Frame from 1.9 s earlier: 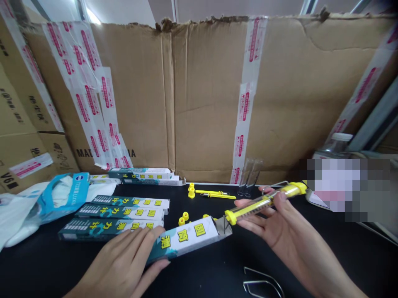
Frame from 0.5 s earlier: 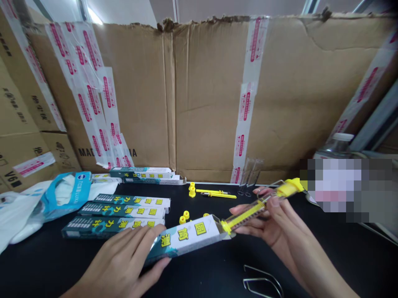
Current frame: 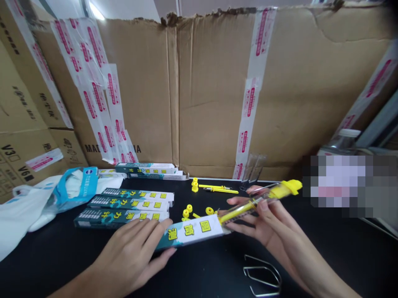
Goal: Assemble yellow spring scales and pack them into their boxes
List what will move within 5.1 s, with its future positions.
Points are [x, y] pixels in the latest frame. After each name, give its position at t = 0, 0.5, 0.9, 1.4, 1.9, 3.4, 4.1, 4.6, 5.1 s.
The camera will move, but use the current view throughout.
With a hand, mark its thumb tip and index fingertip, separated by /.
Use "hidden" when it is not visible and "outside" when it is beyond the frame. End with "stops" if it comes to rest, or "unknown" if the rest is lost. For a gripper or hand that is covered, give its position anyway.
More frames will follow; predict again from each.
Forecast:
assembled yellow spring scale: [256, 204] [246, 212] [249, 225] [243, 218] [237, 219] hidden hidden hidden hidden
teal and white scale box: [179, 233] [178, 229] [179, 236] [176, 231] [178, 232] [177, 234] [178, 236] [178, 239] [178, 243]
right hand: [259, 195]/[247, 191] [249, 208]/[239, 204] [237, 230]/[231, 222] [254, 206]/[226, 210] [232, 218]/[226, 216] [226, 229]/[214, 220] [224, 227]/[217, 214] [223, 225]/[220, 215] [222, 233]/[228, 240]

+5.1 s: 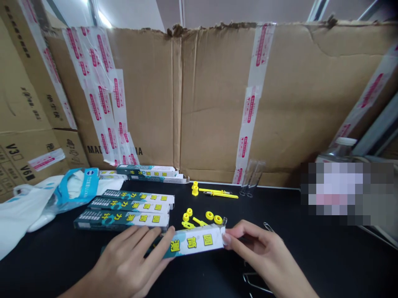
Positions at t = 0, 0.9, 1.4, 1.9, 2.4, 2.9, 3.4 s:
teal and white scale box: [179, 245] [150, 206] [139, 193] [141, 189] [144, 190] stops
metal D-shaped handles: [255, 283] [255, 283] [255, 283] [255, 283] [255, 283] [252, 268] [242, 238]
left hand: [168, 249]/[174, 231] [141, 208]/[155, 197] [139, 196]/[143, 184] [144, 193]/[149, 184] [147, 197]/[150, 185] [153, 222]/[155, 192] [150, 228]/[155, 193]
right hand: [222, 236]/[228, 244] [222, 275]/[198, 263] [225, 277]/[202, 287] unknown

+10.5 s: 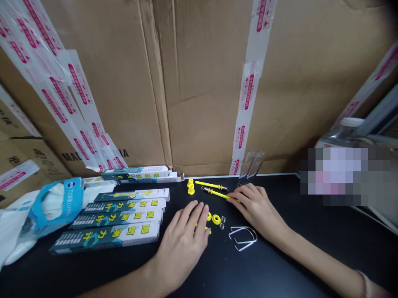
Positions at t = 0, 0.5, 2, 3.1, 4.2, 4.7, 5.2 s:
yellow rod with spring: [217, 193] [234, 191] [242, 245] [221, 238] [222, 260] [196, 222] [192, 215]
yellow ring cap: [208, 216] [208, 219] [202, 239] [201, 234] [223, 262] [194, 221] [191, 212]
left hand: [205, 227]/[208, 209] [206, 223]/[211, 216] [209, 248]/[207, 239] [203, 236]/[203, 231] [212, 258]/[209, 270] [191, 223]/[190, 249] [191, 219]/[199, 229]
right hand: [230, 199]/[227, 198] [239, 201]/[237, 201] [215, 246]/[215, 247] [220, 242]/[214, 235] [223, 265]/[215, 251] [235, 218]/[234, 202] [263, 216]/[268, 225]

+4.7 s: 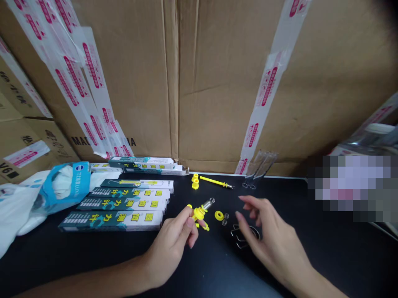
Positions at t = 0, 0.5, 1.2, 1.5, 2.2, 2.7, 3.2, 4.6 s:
yellow ring cap: [198, 213] [196, 204] [193, 205] [192, 205] [194, 203] [193, 203] [191, 200] [187, 199]
metal wire hook: hidden hidden [256, 218] [213, 242] [205, 248] [208, 243] [207, 240] [202, 248]
left hand: [196, 214]/[193, 239] [196, 211]/[203, 222] [199, 214]/[204, 220] [198, 215]/[203, 220] [201, 215]/[204, 219] [202, 213]/[203, 219] [200, 211]/[201, 215] [196, 207]/[190, 215]
right hand: [240, 214]/[240, 199] [267, 216]/[271, 225] [260, 201]/[263, 208] [216, 228]/[210, 220] [214, 246]/[218, 258] [214, 243]/[207, 242] [213, 244]/[208, 242] [208, 254]/[200, 247]

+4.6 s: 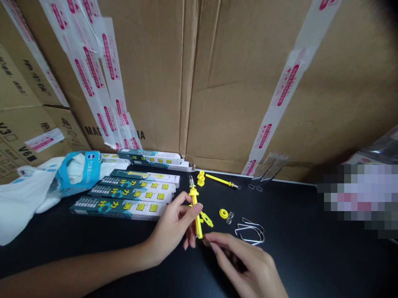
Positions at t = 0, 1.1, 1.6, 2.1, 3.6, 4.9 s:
yellow rod with spring: [196, 209] [205, 221] [205, 225] [208, 226] [208, 232] [204, 225]
yellow ring cap: [193, 194] [206, 206] [206, 210] [209, 213] [211, 218] [201, 210]
metal wire hook: [206, 242] [208, 251] [208, 257] [207, 260] [209, 262] [205, 263]
left hand: [202, 202]/[195, 209] [215, 216]/[209, 226] [218, 220]/[211, 230] [209, 228]/[211, 230] [216, 228]/[213, 243] [213, 227]/[205, 231]
right hand: [212, 248]/[204, 240] [215, 260]/[213, 264] [227, 274]/[217, 269] [233, 274]/[215, 271] [220, 275]/[216, 275] [208, 264]/[206, 265]

